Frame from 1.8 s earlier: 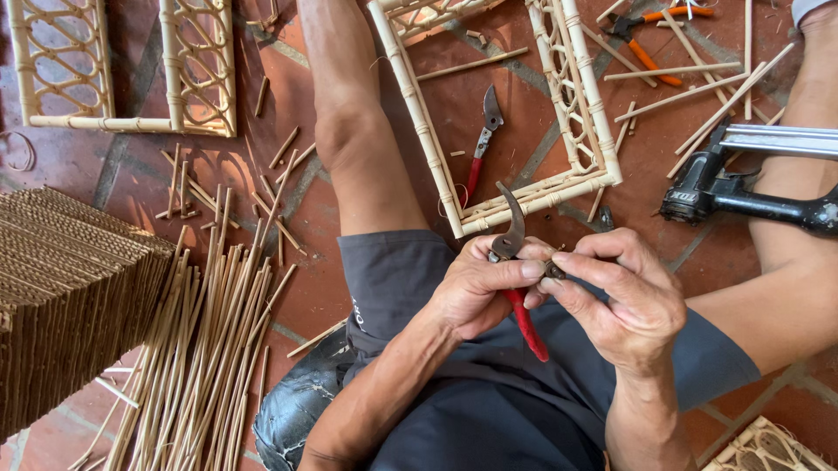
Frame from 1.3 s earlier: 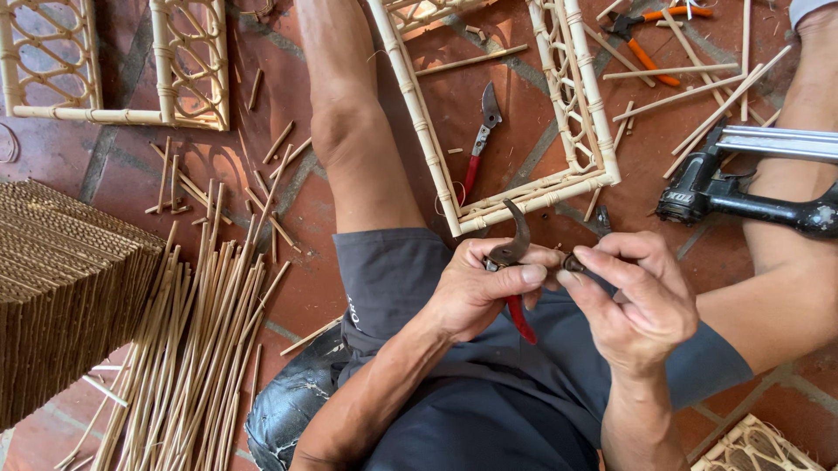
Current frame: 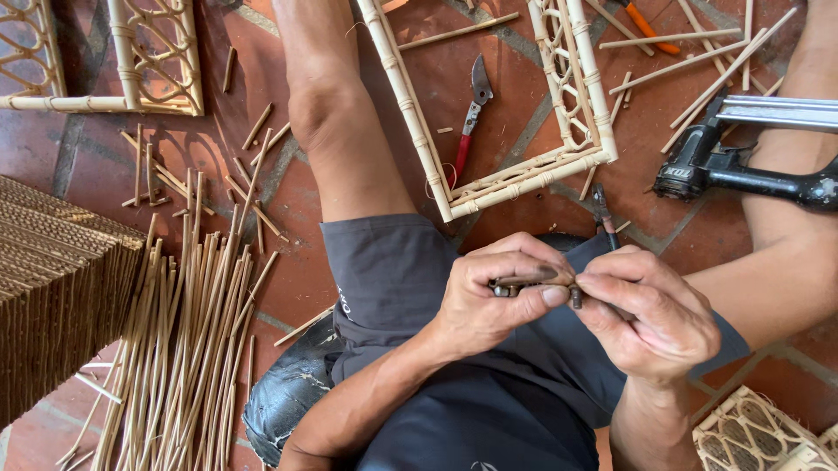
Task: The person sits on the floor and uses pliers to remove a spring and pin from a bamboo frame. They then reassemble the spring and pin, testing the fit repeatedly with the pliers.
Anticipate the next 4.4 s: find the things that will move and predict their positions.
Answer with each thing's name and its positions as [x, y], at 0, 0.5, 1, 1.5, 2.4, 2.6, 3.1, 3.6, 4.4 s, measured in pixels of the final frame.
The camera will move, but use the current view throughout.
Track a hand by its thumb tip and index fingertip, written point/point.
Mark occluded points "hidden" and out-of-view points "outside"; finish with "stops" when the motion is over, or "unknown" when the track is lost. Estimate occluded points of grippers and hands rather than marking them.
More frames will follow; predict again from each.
red-handled pruning shear half with hooked jaw: [513, 283] [511, 280] [511, 275] [522, 281] [541, 281] [531, 284] [531, 282] [508, 275] [492, 285]
small metal coil spring: [575, 296] [557, 290] [554, 277] [553, 279] hidden hidden [559, 272] [529, 283] [499, 303]
left hand: [563, 294]/[564, 287] [542, 283]/[549, 281] [536, 280]/[540, 251] [547, 300]/[556, 256] [554, 296]/[560, 266] [545, 303]/[560, 253] [547, 307]/[559, 247] [516, 297]/[539, 247] [493, 267]/[499, 258]
right hand: [568, 286]/[591, 271] [555, 302]/[570, 270] [550, 284]/[573, 267] [550, 285]/[574, 272] [564, 292]/[570, 280] [567, 278]/[581, 267] [565, 265]/[589, 261] [545, 258]/[558, 254] [559, 278]/[546, 244]

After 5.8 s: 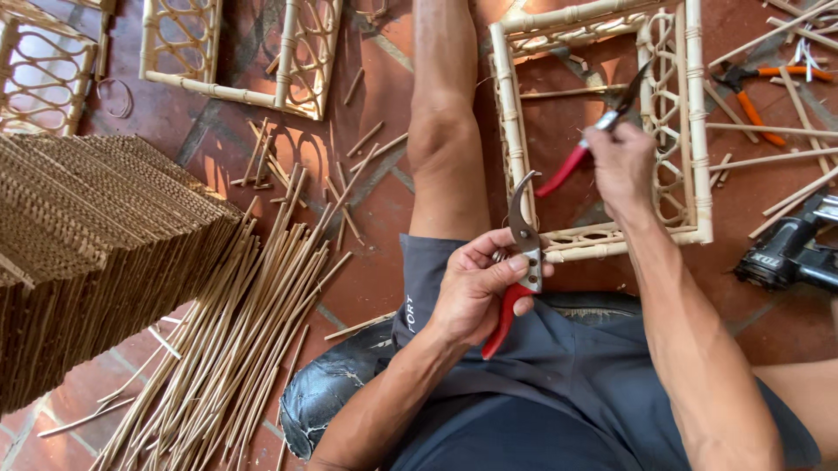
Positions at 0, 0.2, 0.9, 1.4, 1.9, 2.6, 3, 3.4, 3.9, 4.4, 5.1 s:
red-handled pruning shear half with hooked jaw: [526, 271] [532, 267] [570, 283] [550, 297] [545, 288] [571, 279] [577, 273] [573, 274] [577, 278] [575, 271] [581, 259]
red-handled pruning shear half with broad blade: [600, 130] [663, 182] [658, 264] [579, 286] [572, 277] [564, 284] [564, 281] [559, 281] [558, 280] [558, 268] [569, 274]
left hand: [521, 259]/[530, 233] [524, 256]/[534, 233] [570, 267]/[581, 247] [549, 273]/[558, 259] [528, 266]/[540, 256] [527, 263]/[551, 257] [553, 270]/[557, 250] [536, 259]/[549, 249] [533, 254]/[557, 249] [525, 249]/[555, 238] [512, 237]/[536, 251]
right hand: [577, 109]/[571, 117] [660, 162]/[642, 152] [652, 300]/[667, 250] [570, 320]/[594, 284] [562, 320]/[573, 280] [545, 336]/[571, 288] [548, 330]/[573, 286] [535, 326]/[566, 285] [524, 322]/[560, 282] [531, 307]/[557, 268] [586, 315]/[571, 283]

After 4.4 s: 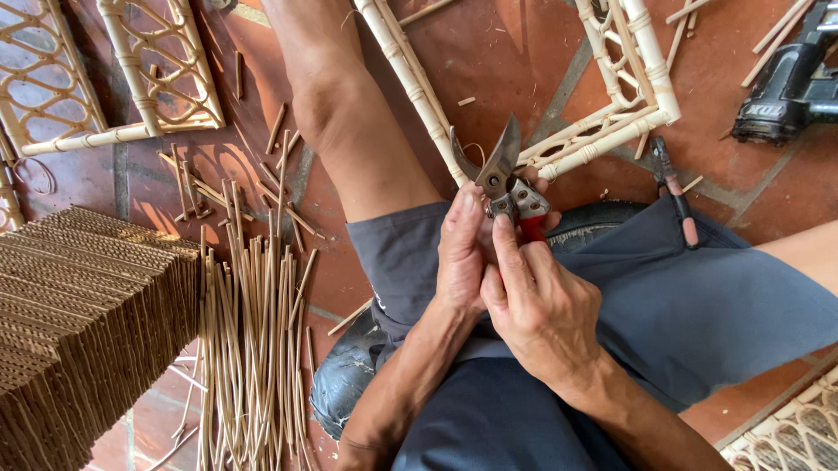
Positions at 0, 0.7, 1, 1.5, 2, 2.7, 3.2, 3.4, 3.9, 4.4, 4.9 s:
red-handled pruning shear half with hooked jaw: [530, 205] [541, 184] [556, 180] [581, 193] [584, 188] [578, 176] [582, 178] [582, 176] [574, 178] [584, 166] [573, 162]
red-handled pruning shear half with broad blade: [503, 213] [521, 214] [531, 230] [577, 232] [555, 235] [543, 233] [550, 233] [548, 237] [553, 232] [569, 224] [563, 219]
small metal coil spring: hidden hidden [541, 205] [554, 209] [568, 214] [565, 208] [567, 209] [564, 205] [561, 207] [576, 198] [567, 193]
left hand: [468, 199]/[500, 173] [459, 186]/[491, 190] [469, 189]/[504, 187] [482, 200]/[526, 200] [480, 203]/[522, 204] [473, 199]/[527, 187] [500, 211]/[531, 198] [496, 195]/[519, 212] [483, 199]/[527, 189] [486, 216]/[524, 196] [504, 208]/[528, 182]
right hand: [493, 260]/[503, 213] [557, 248]/[526, 222] [562, 244]/[547, 229] [613, 243]/[612, 225] [592, 257]/[579, 243] [565, 259]/[558, 250] [568, 257]/[564, 244] [570, 269]/[571, 246] [563, 245]/[582, 235] [576, 251]/[599, 238] [577, 238]/[589, 225]

